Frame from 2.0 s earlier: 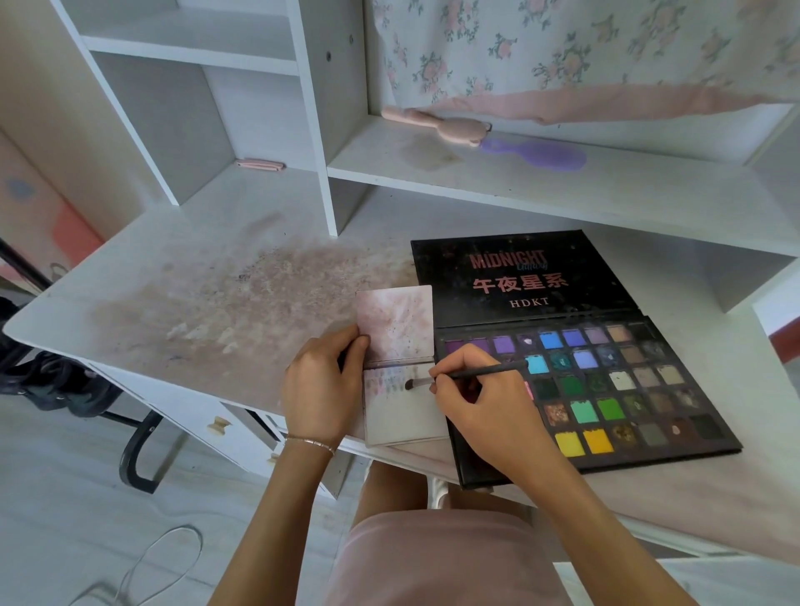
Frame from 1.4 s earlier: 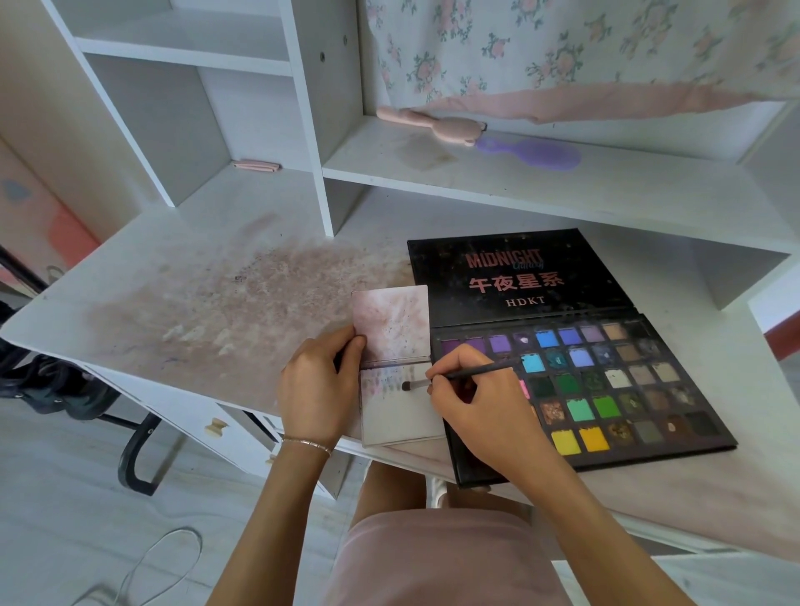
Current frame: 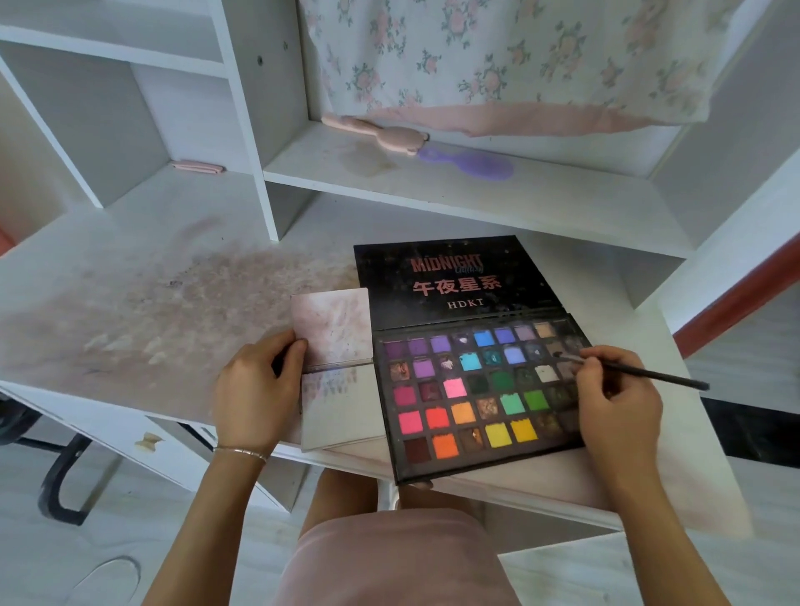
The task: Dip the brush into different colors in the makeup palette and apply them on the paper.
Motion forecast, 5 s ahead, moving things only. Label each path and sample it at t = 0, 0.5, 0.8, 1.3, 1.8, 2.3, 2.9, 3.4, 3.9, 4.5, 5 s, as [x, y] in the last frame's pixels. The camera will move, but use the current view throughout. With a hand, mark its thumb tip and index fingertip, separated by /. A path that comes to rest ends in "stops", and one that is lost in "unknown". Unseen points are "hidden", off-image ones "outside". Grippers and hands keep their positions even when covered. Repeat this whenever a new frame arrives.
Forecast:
thin black makeup brush: [632, 370] [633, 372] [633, 371] [633, 371] [635, 372] [489, 370] [404, 366] [401, 365] [401, 365] [400, 365] [487, 360]
right hand: [586, 357]/[578, 352] [591, 363]/[585, 360] [593, 364]/[587, 361] [592, 361]/[589, 362] [592, 362]/[585, 358] [447, 370]/[440, 371] [370, 374]/[366, 377] [369, 373]/[365, 377] [367, 374]/[366, 380] [369, 372]/[365, 380] [439, 353]/[424, 356]

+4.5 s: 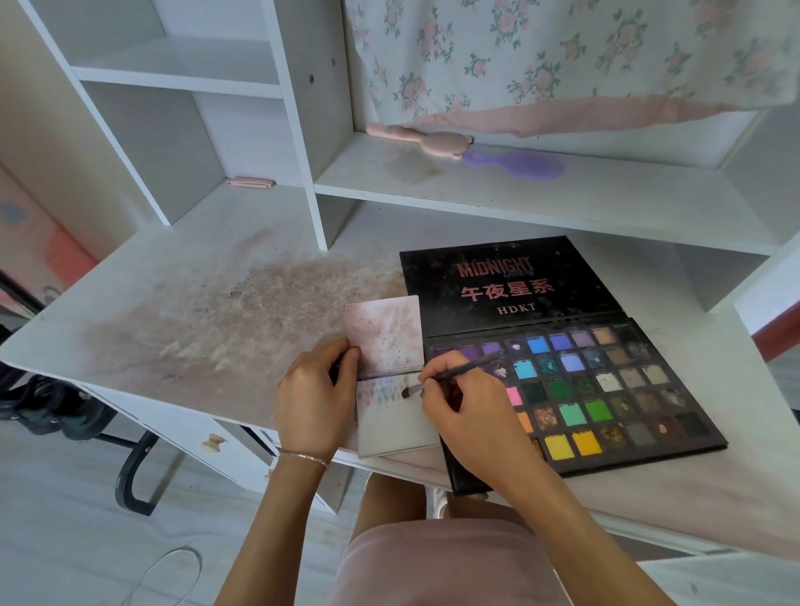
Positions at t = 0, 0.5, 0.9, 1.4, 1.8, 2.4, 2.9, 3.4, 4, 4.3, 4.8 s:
thin black makeup brush: [454, 372] [547, 368] [688, 394] [737, 398] [727, 397] [727, 395] [655, 401] [476, 378] [465, 379] stops
right hand: [421, 379]/[419, 387] [494, 361]/[480, 364] [632, 370]/[625, 368] [690, 381]/[688, 373] [677, 379]/[677, 375] [676, 378]/[678, 376] [595, 384]/[597, 382] [436, 379]/[430, 380] [426, 384]/[426, 388] stops

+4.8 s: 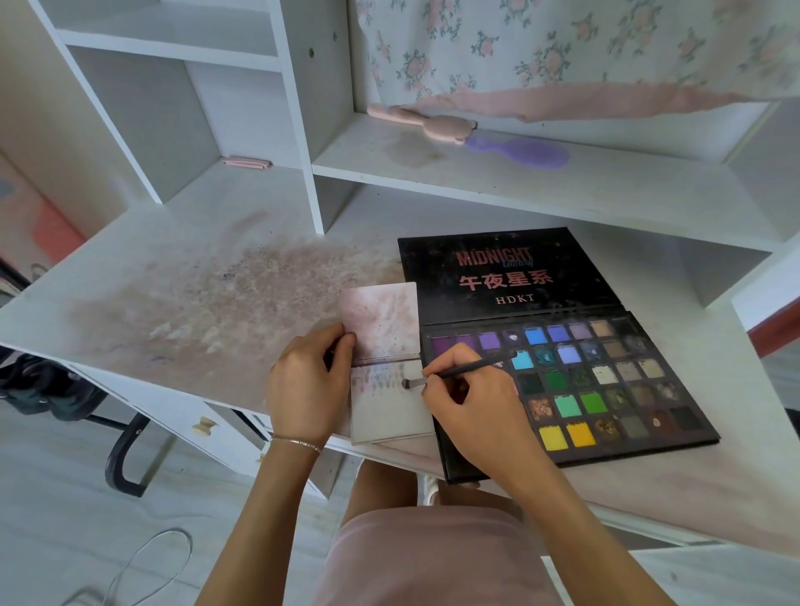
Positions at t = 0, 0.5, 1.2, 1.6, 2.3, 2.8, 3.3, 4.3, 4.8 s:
thin black makeup brush: [458, 370] [458, 368] [569, 392] [571, 374] [524, 364] [520, 366] [520, 366] [426, 382] [417, 383]
black eyeshadow palette: [532, 334] [532, 334] [531, 333] [531, 321] [529, 311] stops
right hand: [422, 372]/[425, 379] [424, 373]/[425, 380] [506, 367]/[502, 365] [512, 360]/[504, 357] [479, 366]/[476, 388] [474, 372]/[469, 385] [476, 372]/[471, 381] [390, 385]/[387, 390] [382, 388]/[375, 392]

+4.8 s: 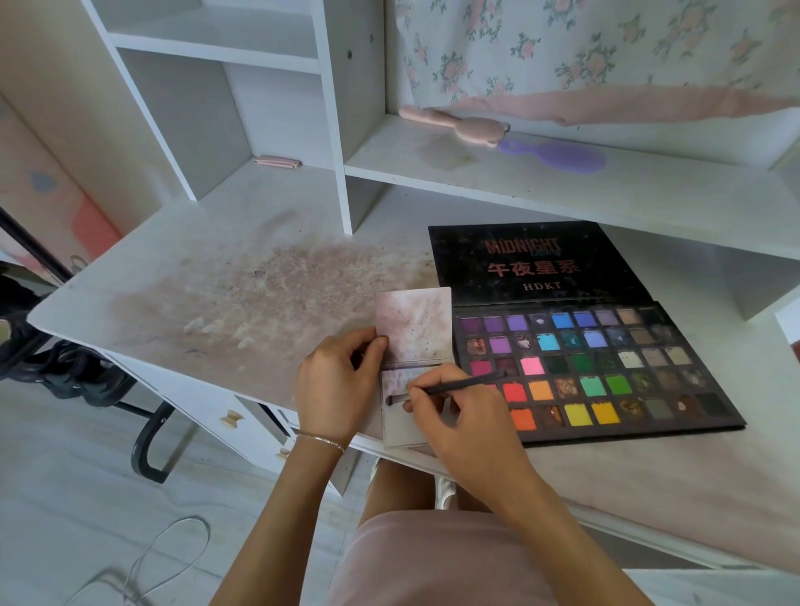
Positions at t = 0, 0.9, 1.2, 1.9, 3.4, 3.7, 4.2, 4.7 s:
thin black makeup brush: [446, 387] [446, 389] [446, 389] [461, 386] [581, 371] [588, 371] [505, 384] [458, 394]
right hand: [411, 390]/[404, 394] [412, 393]/[404, 398] [411, 393]/[404, 397] [420, 391]/[414, 395] [533, 375]/[532, 397] [538, 373]/[537, 392] [460, 387]/[462, 396] [420, 397]/[417, 402]

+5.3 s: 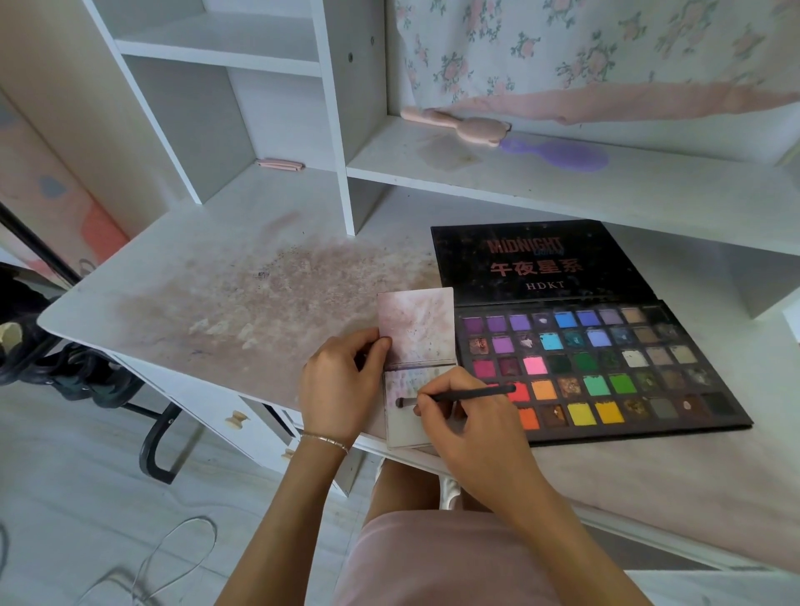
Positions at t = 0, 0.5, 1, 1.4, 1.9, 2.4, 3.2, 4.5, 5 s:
thin black makeup brush: [456, 395] [455, 395] [455, 395] [455, 396] [483, 393] [593, 381] [604, 373] [573, 378] [467, 393]
right hand: [420, 398]/[415, 402] [419, 399]/[416, 402] [418, 398]/[415, 402] [419, 400]/[413, 404] [436, 389]/[432, 389] [541, 364]/[526, 356] [558, 375]/[553, 386] [518, 376]/[506, 379] [428, 394]/[423, 397]

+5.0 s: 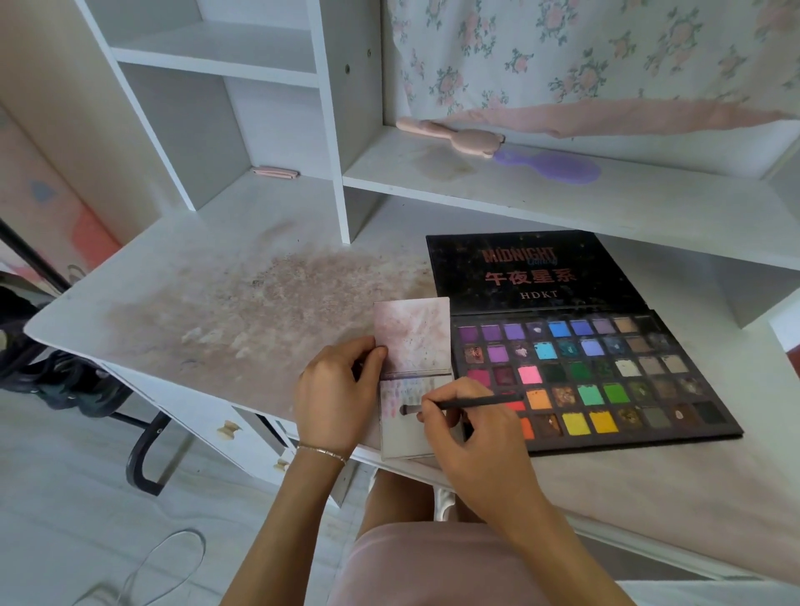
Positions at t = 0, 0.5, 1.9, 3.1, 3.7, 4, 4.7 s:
thin black makeup brush: [462, 402] [458, 401] [458, 400] [606, 406] [661, 388] [636, 380] [628, 381]
right hand: [423, 403]/[418, 406] [419, 405]/[417, 406] [419, 404]/[419, 408] [545, 383]/[533, 376] [595, 378]/[590, 384] [579, 381]/[572, 387] [580, 383]/[573, 389]

